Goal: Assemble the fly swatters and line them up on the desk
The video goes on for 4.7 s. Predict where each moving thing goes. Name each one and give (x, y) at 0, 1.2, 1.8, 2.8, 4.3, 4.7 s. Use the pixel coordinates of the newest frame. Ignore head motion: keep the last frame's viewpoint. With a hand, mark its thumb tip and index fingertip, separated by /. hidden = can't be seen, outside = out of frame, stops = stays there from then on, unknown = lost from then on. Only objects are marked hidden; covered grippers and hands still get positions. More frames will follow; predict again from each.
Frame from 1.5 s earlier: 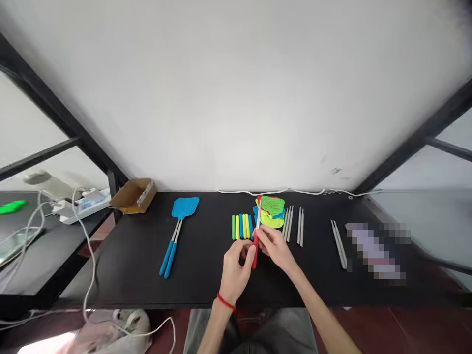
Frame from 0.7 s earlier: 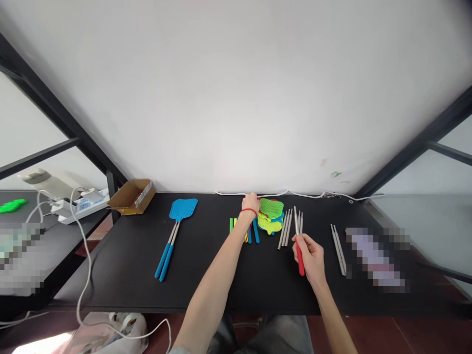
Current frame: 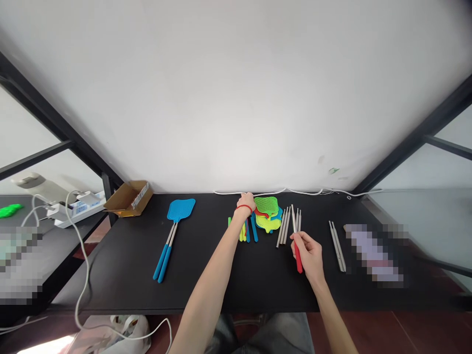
red-handled telescopic rod: (296, 241) hidden (254, 222) (249, 242) (252, 243) (254, 244)
red swatter head: (259, 210) (228, 208) (206, 208) (212, 209) stops
left hand: (253, 205)/(253, 202) (219, 200)/(221, 199) (206, 211)/(200, 202) (218, 214)/(215, 208) (225, 219)/(227, 218) (226, 219)/(229, 220)

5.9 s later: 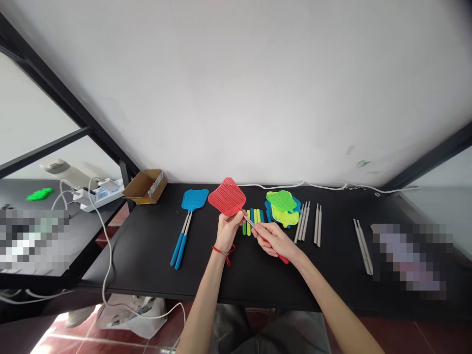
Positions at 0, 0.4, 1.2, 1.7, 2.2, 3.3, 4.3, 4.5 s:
red-handled telescopic rod: (265, 239) (265, 239) (276, 248) (280, 249) (280, 249) (281, 252) (201, 230) (182, 231)
red swatter head: (227, 197) (227, 197) (212, 194) (213, 197) (223, 199) (245, 200) (208, 182) (190, 190)
left hand: (243, 212)/(247, 215) (243, 212)/(245, 216) (226, 205)/(228, 208) (221, 203)/(223, 205) (234, 207)/(233, 214) (251, 212)/(255, 218) (205, 245)/(207, 250) (181, 240)/(186, 245)
right hand: (256, 225)/(258, 238) (256, 226)/(259, 239) (274, 242)/(281, 257) (279, 244)/(284, 260) (274, 241)/(279, 257) (271, 231)/(272, 249) (301, 249)/(289, 247) (325, 259)/(313, 256)

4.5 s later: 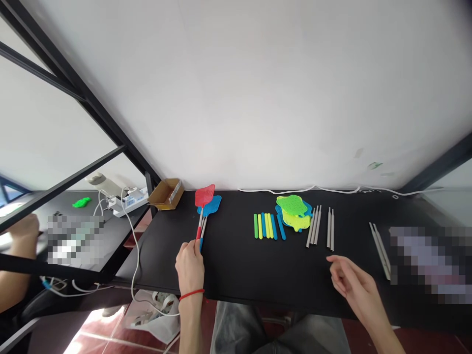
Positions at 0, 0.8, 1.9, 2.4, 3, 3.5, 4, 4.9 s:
silver telescopic rod: (383, 251) (383, 251) (383, 251) (383, 251) (378, 252) (376, 234) (284, 200) (285, 203)
left hand: (199, 242)/(203, 247) (201, 243)/(201, 242) (254, 219)/(255, 218) (254, 219)/(255, 217) (255, 221)/(256, 218) (254, 216)/(256, 214) (258, 216)/(263, 216) (262, 220)/(265, 221)
right hand: (338, 262)/(326, 259) (334, 262)/(324, 259) (347, 206)/(349, 210) (381, 242)/(382, 246) (367, 242)/(374, 250) (368, 225)/(372, 230) (289, 195)/(286, 205) (290, 201)/(286, 207)

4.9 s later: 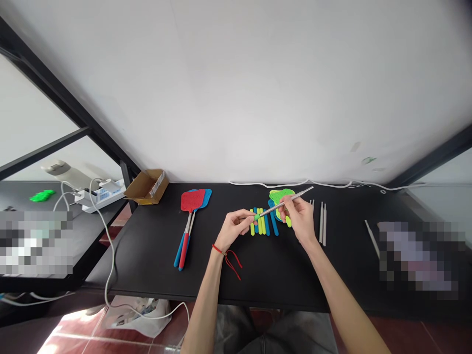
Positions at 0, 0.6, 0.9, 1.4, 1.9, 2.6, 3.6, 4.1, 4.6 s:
green handle grip: (249, 221) (246, 219) (247, 219) (248, 221) (251, 220) (257, 225) (300, 235) (321, 241) (294, 247)
silver telescopic rod: (285, 202) (286, 202) (283, 203) (274, 207) (277, 206) (277, 209) (303, 204) (306, 204) (273, 215)
green swatter head: (282, 196) (282, 196) (282, 196) (282, 196) (282, 196) (282, 196) (286, 199) (282, 199) (241, 203)
left hand: (254, 218)/(258, 218) (253, 215)/(257, 216) (254, 215)/(257, 216) (256, 215)/(255, 222) (257, 216)/(256, 223) (260, 218)/(258, 225) (255, 215)/(259, 211) (250, 210)/(257, 215) (242, 207)/(241, 213)
right hand: (285, 197)/(281, 204) (286, 198)/(281, 203) (281, 200)/(276, 205) (273, 204)/(268, 207) (272, 207)/(268, 212) (271, 209)/(267, 214) (295, 210)/(300, 215) (293, 210)/(297, 217) (272, 219)/(270, 225)

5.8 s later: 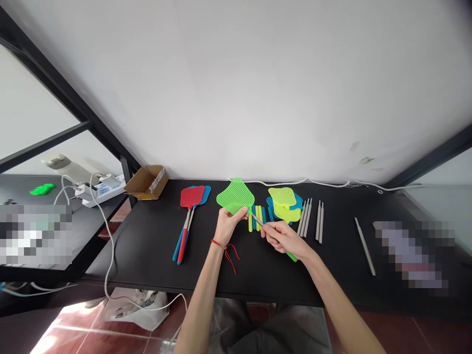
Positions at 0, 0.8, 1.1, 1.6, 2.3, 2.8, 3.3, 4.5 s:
green handle grip: (287, 251) (287, 255) (282, 251) (277, 241) (277, 247) (280, 253) (280, 253) (308, 300)
silver telescopic rod: (262, 224) (263, 227) (261, 224) (258, 221) (257, 223) (252, 223) (254, 224) (260, 241)
green swatter head: (236, 197) (239, 196) (236, 194) (230, 193) (231, 196) (220, 192) (221, 189) (217, 190)
left hand: (247, 209)/(247, 211) (249, 210)/(250, 215) (249, 210)/(252, 211) (246, 208)/(249, 209) (248, 210)/(249, 213) (237, 205)/(237, 207) (241, 207)/(242, 208) (225, 199)/(227, 203)
right hand: (265, 226)/(266, 238) (265, 225)/(265, 239) (265, 225)/(257, 235) (264, 223)/(258, 232) (261, 225)/(257, 233) (261, 231)/(262, 242) (262, 230)/(261, 242) (284, 265)/(285, 282)

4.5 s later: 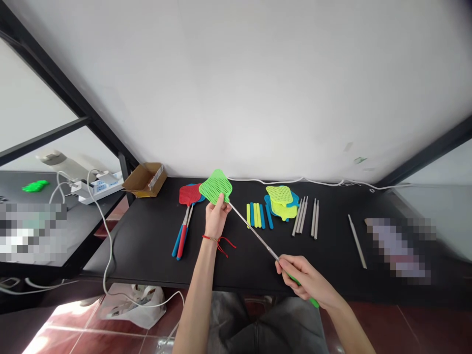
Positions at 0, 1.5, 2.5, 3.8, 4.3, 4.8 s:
green handle grip: (303, 291) (271, 261) (202, 235) (193, 238) (198, 231) (198, 229)
silver telescopic rod: (257, 236) (259, 230) (212, 211) (194, 214) (203, 214) (203, 214)
green swatter head: (216, 187) (244, 191) (225, 184) (195, 191) (211, 192) (211, 192)
left hand: (224, 195)/(226, 200) (246, 203)/(247, 214) (200, 249)/(202, 254) (184, 242)/(179, 244) (216, 232)/(217, 233) (215, 227)/(215, 226)
right hand: (280, 258)/(281, 275) (260, 228)/(256, 239) (292, 240)/(280, 241) (316, 252)/(308, 250) (322, 251)/(312, 250) (352, 238)/(357, 238)

